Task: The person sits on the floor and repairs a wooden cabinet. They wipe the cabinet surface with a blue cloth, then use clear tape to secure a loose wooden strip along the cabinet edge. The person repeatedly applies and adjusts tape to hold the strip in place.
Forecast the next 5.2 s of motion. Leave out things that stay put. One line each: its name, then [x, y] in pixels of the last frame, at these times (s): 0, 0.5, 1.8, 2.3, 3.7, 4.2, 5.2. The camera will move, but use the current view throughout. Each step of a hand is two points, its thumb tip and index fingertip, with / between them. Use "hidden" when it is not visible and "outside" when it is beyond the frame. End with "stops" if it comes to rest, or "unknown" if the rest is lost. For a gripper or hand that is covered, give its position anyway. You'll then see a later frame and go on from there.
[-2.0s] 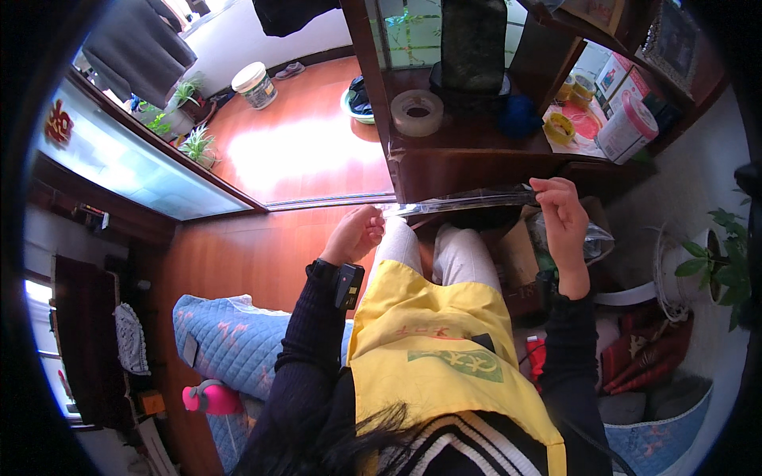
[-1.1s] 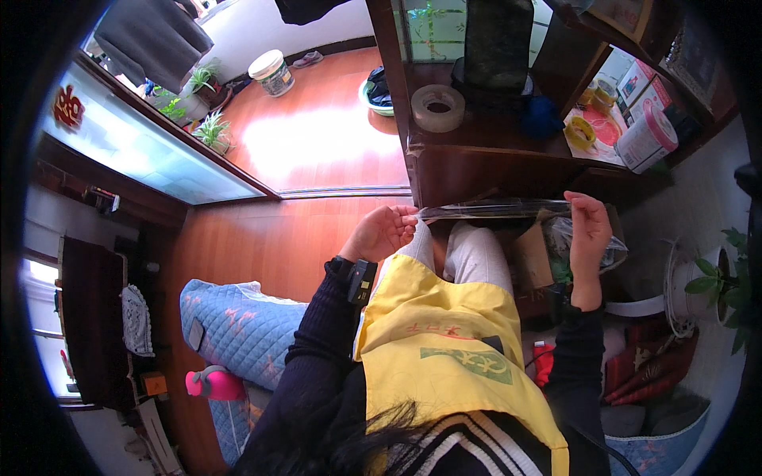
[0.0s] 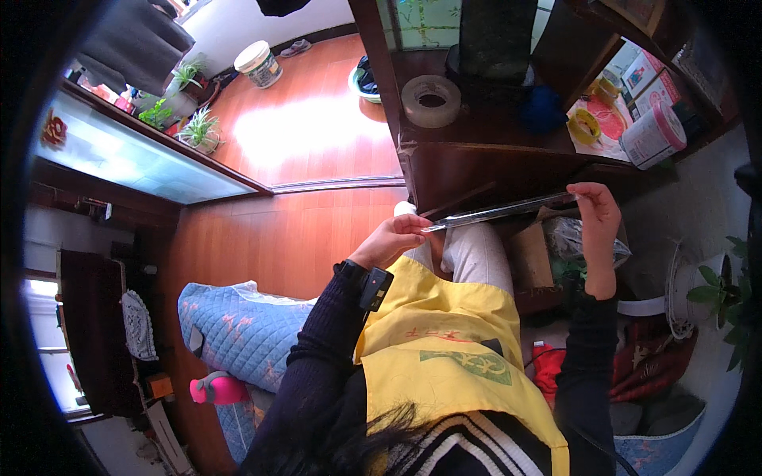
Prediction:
strip of clear tape: [499, 211] [503, 208] [489, 195] [498, 173] [493, 158] [494, 156] [496, 151]
left hand: [424, 234]/[428, 227] [427, 225]/[431, 219] [414, 191]/[417, 182] [425, 173]/[432, 169] [426, 162]/[429, 159] stops
right hand: [578, 195]/[575, 189] [582, 193]/[579, 187] [560, 197]/[559, 193] [561, 172]/[559, 171] [558, 165]/[558, 162] [558, 162]/[559, 160] [558, 158]/[564, 152]

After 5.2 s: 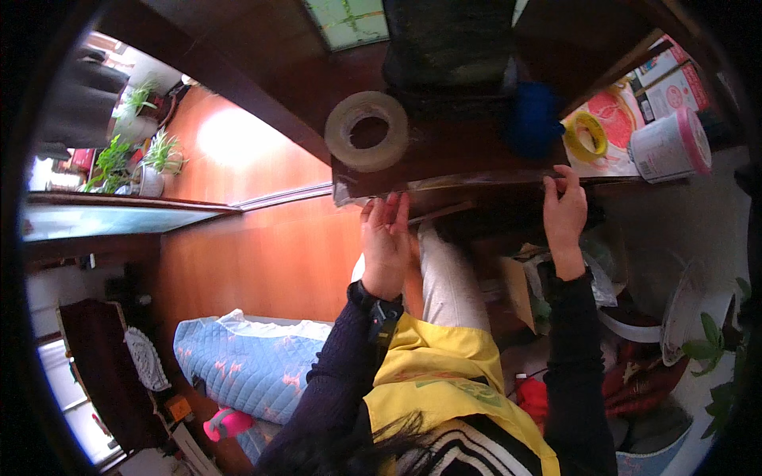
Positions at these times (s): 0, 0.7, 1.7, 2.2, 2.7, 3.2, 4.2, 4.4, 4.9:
left hand: [374, 199]/[377, 197] [370, 199]/[375, 194] [371, 196]/[377, 203] [362, 198]/[370, 201] [359, 198]/[367, 199] [361, 196]/[369, 200] [368, 208]/[374, 203] [374, 208]/[376, 199] [412, 213]/[419, 178]
right hand: [549, 179]/[557, 170] [562, 175]/[567, 176] [477, 216]/[473, 211] [430, 201]/[424, 196] [512, 190]/[503, 189] [563, 178]/[553, 182] [433, 209]/[421, 187] stops

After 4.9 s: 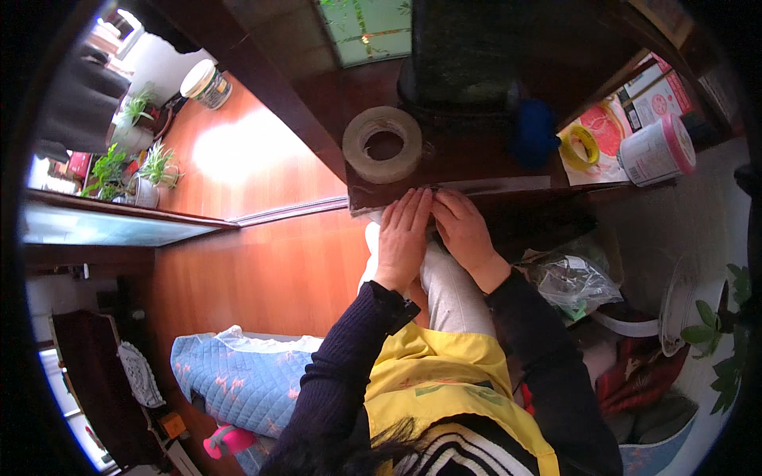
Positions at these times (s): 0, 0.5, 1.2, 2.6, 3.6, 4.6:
strip of clear tape: [473, 187] [470, 191] [472, 194] [468, 197] [473, 192] [458, 197]
left hand: [422, 223]/[429, 190] [414, 214]/[424, 195] [411, 213]/[424, 192] [400, 194]/[418, 205] [390, 201]/[408, 210] [351, 238]/[351, 223]
right hand: [440, 219]/[430, 200] [469, 203]/[460, 189] [539, 198]/[528, 181] [470, 180]/[457, 198] [550, 185]/[545, 197] [411, 203]/[407, 187]

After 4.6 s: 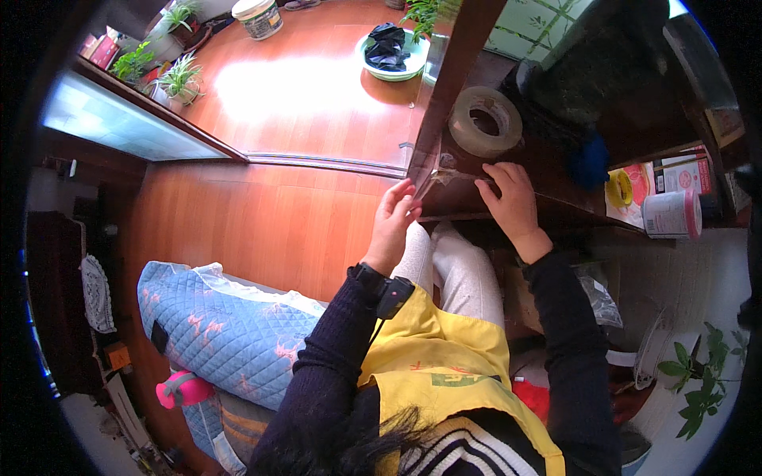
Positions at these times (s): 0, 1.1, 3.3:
left hand: [409, 197]/[410, 183] [445, 194]/[438, 159] [466, 179]/[477, 143]
right hand: [483, 183]/[486, 167] [448, 179]/[446, 163] [473, 257]/[478, 237]

